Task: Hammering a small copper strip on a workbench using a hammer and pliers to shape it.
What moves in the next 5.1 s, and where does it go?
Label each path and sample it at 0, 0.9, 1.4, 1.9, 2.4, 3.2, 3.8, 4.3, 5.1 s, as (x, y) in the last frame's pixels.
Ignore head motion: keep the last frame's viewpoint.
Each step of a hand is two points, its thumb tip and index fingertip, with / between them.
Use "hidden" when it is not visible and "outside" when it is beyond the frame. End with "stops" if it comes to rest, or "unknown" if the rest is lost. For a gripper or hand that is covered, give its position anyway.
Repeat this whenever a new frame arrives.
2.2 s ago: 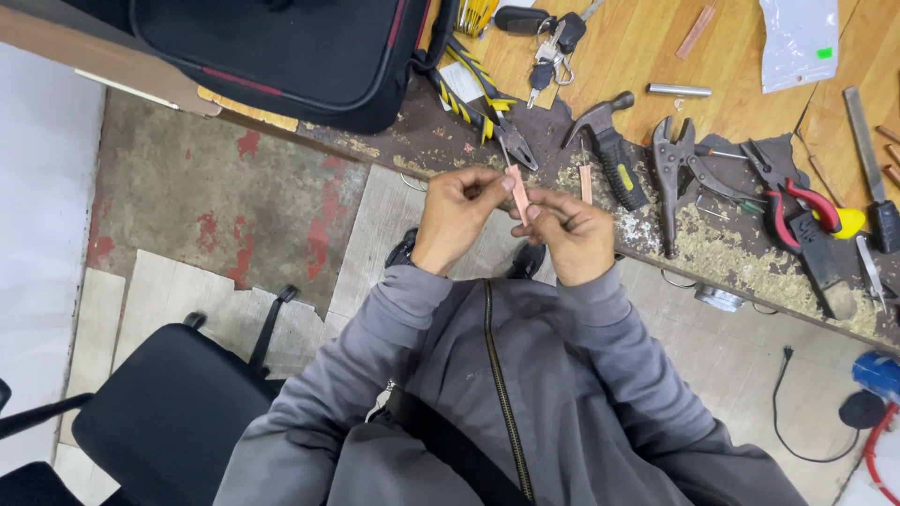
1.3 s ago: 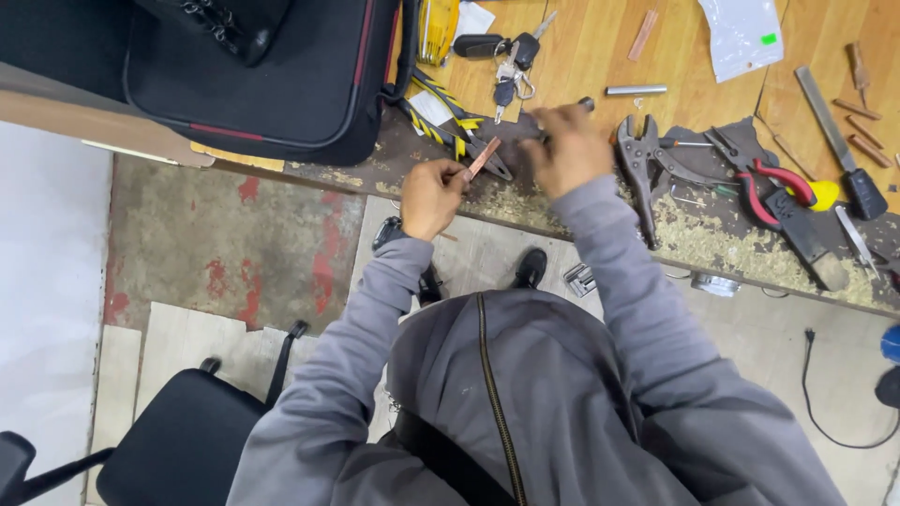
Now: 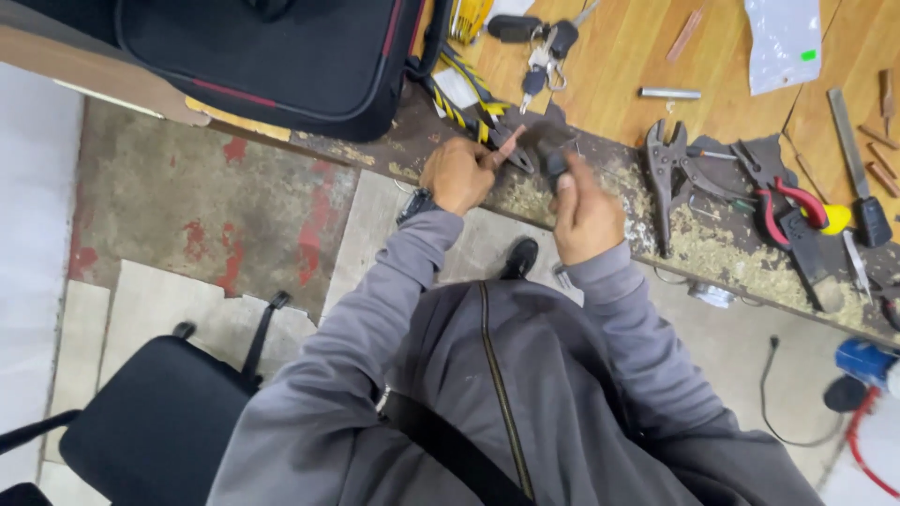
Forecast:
flat copper strip with wire: (508, 145) (505, 143) (511, 142) (520, 139) (529, 165) (502, 149) (502, 149) (498, 146) (503, 152)
small claw hammer: (554, 160) (567, 158) (571, 133) (573, 119) (568, 164) (557, 165) (552, 157) (539, 164) (556, 149)
left hand: (495, 158)/(493, 165) (487, 158)/(486, 162) (493, 163)/(493, 146) (491, 130)/(465, 107) (523, 162)/(529, 155) (500, 151)/(497, 151) (497, 149)/(492, 153) (492, 147)/(488, 153) (484, 154)/(487, 155)
right hand: (567, 182)/(566, 155) (580, 187)/(576, 146) (543, 157)/(571, 123) (547, 141)/(570, 119) (543, 188)/(568, 163) (554, 181)/(564, 146) (552, 181)/(555, 147) (539, 185)/(543, 153) (550, 183)/(569, 146)

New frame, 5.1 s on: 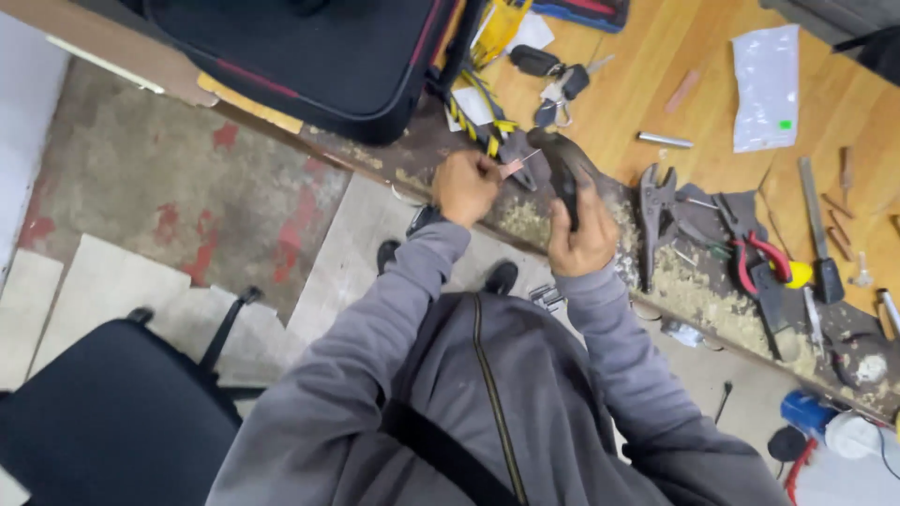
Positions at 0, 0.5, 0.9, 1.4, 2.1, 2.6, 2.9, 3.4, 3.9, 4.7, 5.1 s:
right hand: (554, 203)/(577, 170) (562, 193)/(575, 159) (560, 199)/(566, 166) (560, 201)/(566, 168) (566, 197)/(572, 162) (549, 202)/(562, 172) (551, 198)/(559, 164) (560, 204)/(579, 173) (562, 193)/(572, 158) (549, 188)/(556, 155) (553, 190)/(565, 164)

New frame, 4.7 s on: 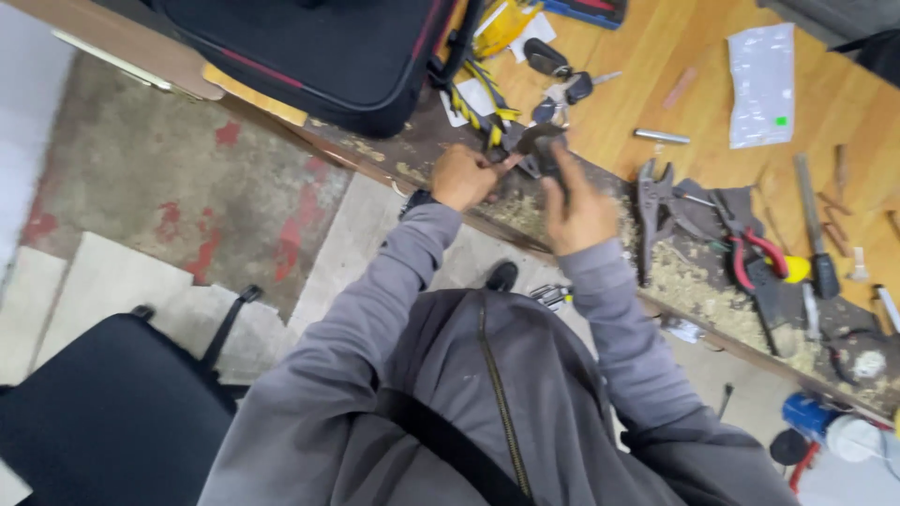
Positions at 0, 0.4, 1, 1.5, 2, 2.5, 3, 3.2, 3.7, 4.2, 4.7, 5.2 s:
flat copper strip with wire: (509, 163) (513, 159) (513, 159) (499, 156) (505, 166) (510, 158) (509, 158) (508, 157) (509, 160) (510, 146) (531, 161) (539, 167)
small claw hammer: (548, 159) (562, 158) (573, 150) (561, 167) (555, 173) (561, 168) (561, 164) (591, 162) (574, 167) (585, 184) (576, 187) (577, 189)
left hand: (508, 163)/(497, 178) (497, 173)/(496, 182) (499, 169)/(488, 183) (491, 166)/(489, 160) (509, 179)/(503, 171) (502, 170)/(493, 179) (508, 165)/(497, 183) (509, 162)/(497, 182) (509, 165)/(494, 182) (509, 165)/(509, 161) (531, 163)/(545, 158) (541, 165)/(554, 160)
right hand: (547, 183)/(554, 150) (551, 184)/(563, 158) (563, 177)/(575, 147) (557, 193)/(568, 155) (551, 193)/(562, 160) (559, 188)/(569, 151) (553, 187)/(568, 166) (580, 193)/(600, 162) (573, 187)/(586, 155) (582, 203)/(595, 169) (579, 206)/(592, 174) (579, 206)/(592, 175)

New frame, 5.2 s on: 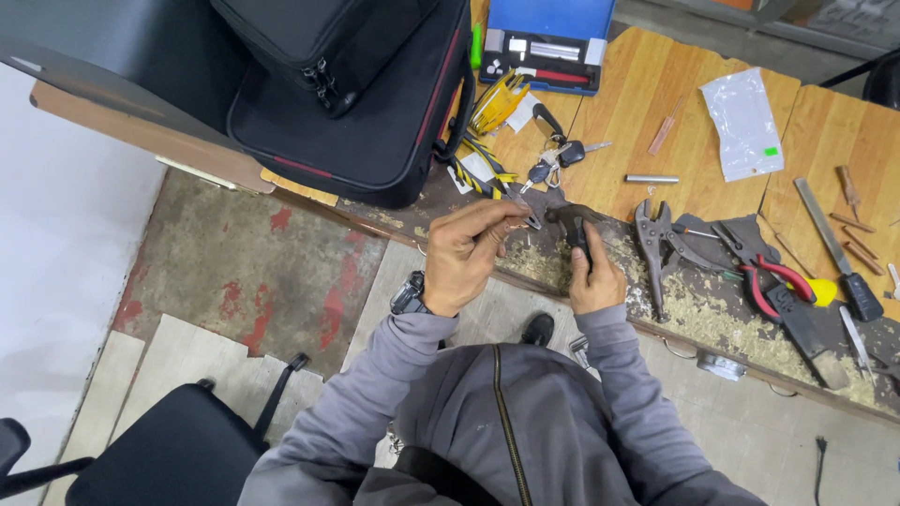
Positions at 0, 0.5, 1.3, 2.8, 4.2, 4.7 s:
flat copper strip with wire: (515, 219) (534, 211) (516, 215) (521, 202) (547, 214) (515, 212)
small claw hammer: (577, 235) (576, 234) (559, 221) (557, 225) (580, 225) (567, 225)
left hand: (516, 217)/(526, 212) (505, 206)/(521, 200) (509, 224)/(503, 222) (508, 215)/(505, 214) (538, 202)/(544, 188) (509, 209)/(500, 213)
right hand: (580, 250)/(588, 221) (580, 250)/(587, 222) (558, 245)/(562, 216) (554, 240)/(558, 216) (580, 243)/(587, 219) (568, 244)/(577, 214)

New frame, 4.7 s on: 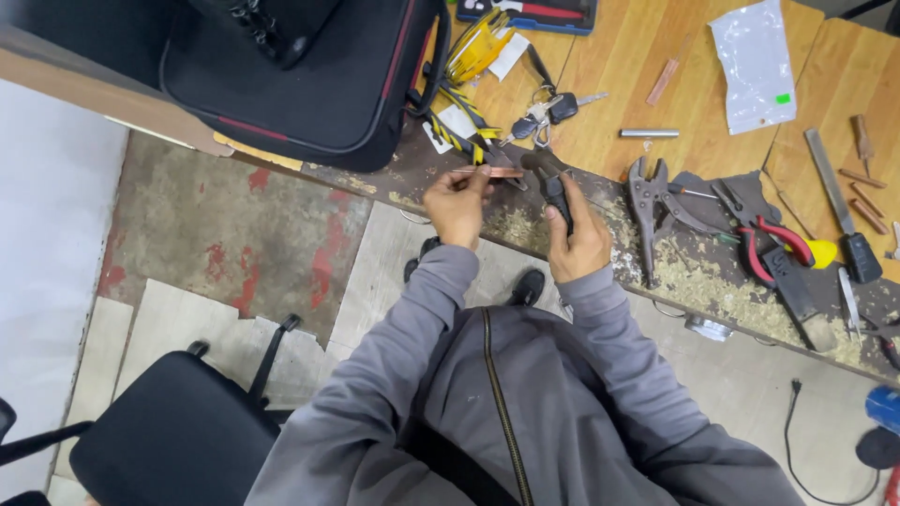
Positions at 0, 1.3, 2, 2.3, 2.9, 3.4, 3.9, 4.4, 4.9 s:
flat copper strip with wire: (498, 171) (505, 159) (510, 159) (504, 160) (510, 156) (445, 176) (454, 232) (510, 218) (506, 211)
small claw hammer: (553, 187) (526, 190) (571, 176) (544, 178) (585, 151) (562, 158) (573, 165) (577, 165) (563, 238)
yellow and black pliers: (475, 136) (475, 136) (475, 136) (475, 136) (475, 136) (475, 136) (467, 186) (474, 195) (474, 195)
left hand: (490, 168)/(481, 172) (496, 166)/(481, 174) (497, 169)/(486, 171) (497, 169)/(489, 171) (497, 168)/(489, 170) (422, 185)/(408, 165) (432, 239)/(428, 231) (497, 235)/(488, 238) (488, 223)/(485, 232)
right hand: (552, 208)/(563, 175) (527, 212)/(531, 186) (566, 207)/(581, 175) (537, 209)/(543, 187) (584, 189)/(602, 151) (537, 176)/(553, 152) (496, 218)/(502, 192) (565, 190)/(593, 156) (571, 255)/(569, 236)

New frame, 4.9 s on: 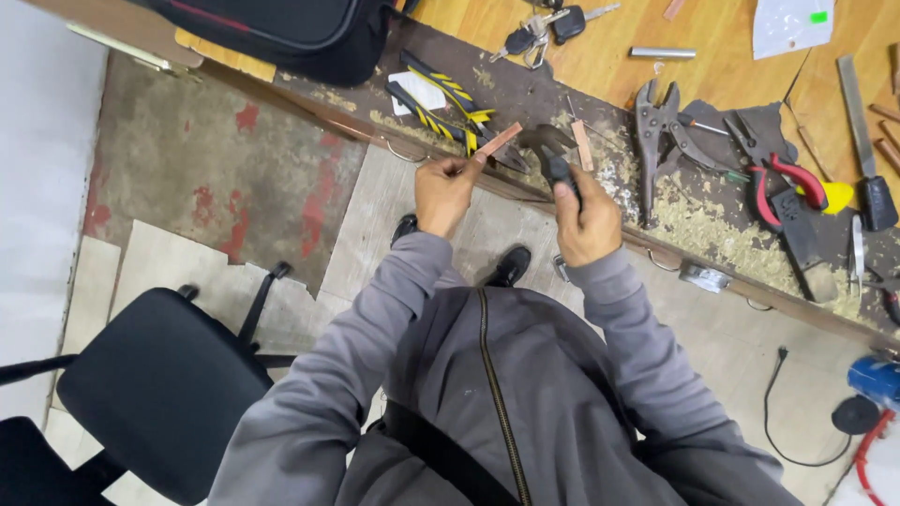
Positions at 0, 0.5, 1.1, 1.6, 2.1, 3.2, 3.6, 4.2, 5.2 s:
flat copper strip with wire: (498, 141) (494, 156) (507, 148) (524, 185) (509, 178) (494, 148) (500, 155) stops
small claw hammer: (555, 164) (545, 181) (556, 190) (591, 157) (580, 169) (557, 179) (543, 170) (542, 163) (543, 156)
left hand: (477, 153)/(474, 164) (480, 161)/(480, 174) (488, 159)/(482, 168) (492, 195)/(498, 191) (495, 187)/(495, 172) (492, 159)/(490, 153) (493, 165)/(488, 170) (491, 166)/(487, 166) (487, 160)/(484, 166)
right hand: (563, 185)/(563, 165) (551, 210)/(559, 174) (552, 226)/(546, 212) (561, 179)/(570, 160) (532, 188)/(553, 171) (557, 204)/(558, 197) (542, 196)/(560, 164) (547, 192)/(553, 153) (551, 183)/(553, 145)

